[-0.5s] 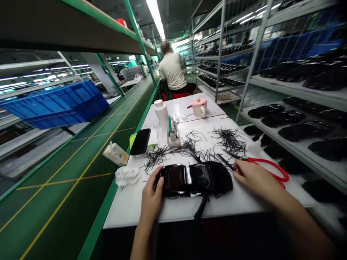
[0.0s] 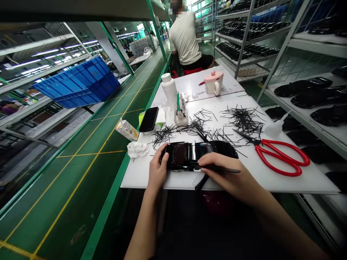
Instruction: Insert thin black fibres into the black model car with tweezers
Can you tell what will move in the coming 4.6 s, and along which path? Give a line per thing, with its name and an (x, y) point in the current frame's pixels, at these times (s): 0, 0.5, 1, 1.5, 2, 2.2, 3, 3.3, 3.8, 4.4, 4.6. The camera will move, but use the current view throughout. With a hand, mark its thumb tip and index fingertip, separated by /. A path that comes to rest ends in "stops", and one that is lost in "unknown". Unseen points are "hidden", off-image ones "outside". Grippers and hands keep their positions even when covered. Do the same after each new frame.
black tweezers: (221, 169) (212, 163) (221, 151) (230, 158) (238, 163) (244, 159) (243, 144) (238, 146) stops
thin black fibre: hidden hidden hidden hidden hidden hidden hidden hidden hidden (216, 127) (205, 154)
left hand: (167, 153)/(167, 144) (167, 152)/(168, 144) (180, 167)/(180, 165) (188, 165)/(189, 173) (194, 169)/(195, 182) (196, 169)/(195, 182) (182, 162)/(178, 175) (182, 164)/(180, 177) unknown
right hand: (205, 171)/(200, 169) (198, 164)/(194, 167) (204, 160)/(205, 161) (214, 165)/(217, 165) (223, 173)/(228, 171) (227, 167)/(231, 164) (239, 146)/(229, 143) (253, 141)/(232, 141) (221, 123)/(224, 123) (219, 127)/(218, 131) (205, 152)/(210, 157)

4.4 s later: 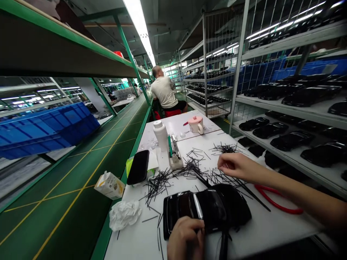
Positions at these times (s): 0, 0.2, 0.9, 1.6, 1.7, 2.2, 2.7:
thin black fibre: (219, 168) (223, 207) (229, 222) (230, 222) (230, 222) (230, 224) (232, 228)
right hand: (222, 168)/(222, 172) (223, 204)/(229, 209) (229, 221)/(233, 227) (228, 218)/(232, 226) (228, 219)/(232, 226) (230, 224)/(236, 232) (230, 228)/(238, 237)

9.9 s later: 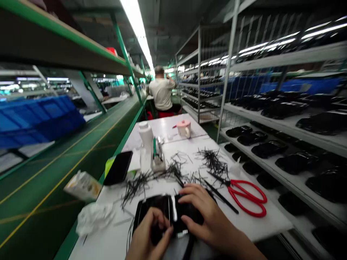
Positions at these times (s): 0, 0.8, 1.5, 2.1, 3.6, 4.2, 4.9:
black model car: (173, 215) (184, 214) (183, 211) (177, 215) (174, 216) (174, 216) (174, 219)
left hand: (168, 226)/(162, 229) (170, 235)/(166, 237) (172, 235)/(170, 234) (176, 235)/(171, 229) (177, 233)/(172, 225) (177, 233)/(172, 225) (173, 239)/(178, 229)
right hand: (188, 216)/(180, 206) (189, 231)/(187, 237) (193, 238)/(183, 246) (194, 239)/(186, 247) (197, 228)/(188, 238) (197, 229)/(186, 238) (195, 234)/(188, 244)

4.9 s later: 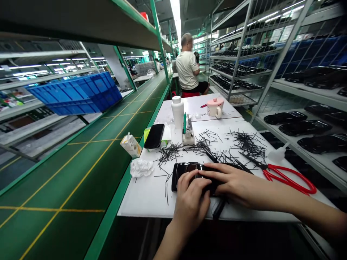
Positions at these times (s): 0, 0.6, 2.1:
black model car: (205, 178) (208, 179) (213, 180)
red-handled scissors: (280, 175) (280, 175) (254, 203)
left hand: (204, 191)/(210, 184) (212, 193)/(215, 193) (205, 187)/(197, 197)
right hand: (223, 193)/(216, 198) (222, 190)/(220, 196) (257, 215)/(248, 193)

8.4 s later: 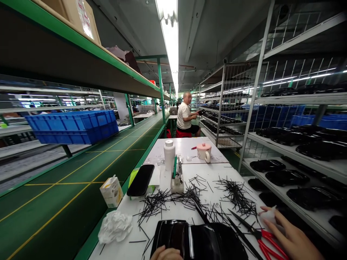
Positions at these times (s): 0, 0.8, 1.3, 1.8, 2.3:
small white glue bottle with nozzle: (269, 217) (270, 216) (274, 214) (270, 232) outside
right hand: (265, 219)/(260, 210) (267, 216)/(264, 205) (271, 216)/(274, 206) (258, 229)/(260, 220) outside

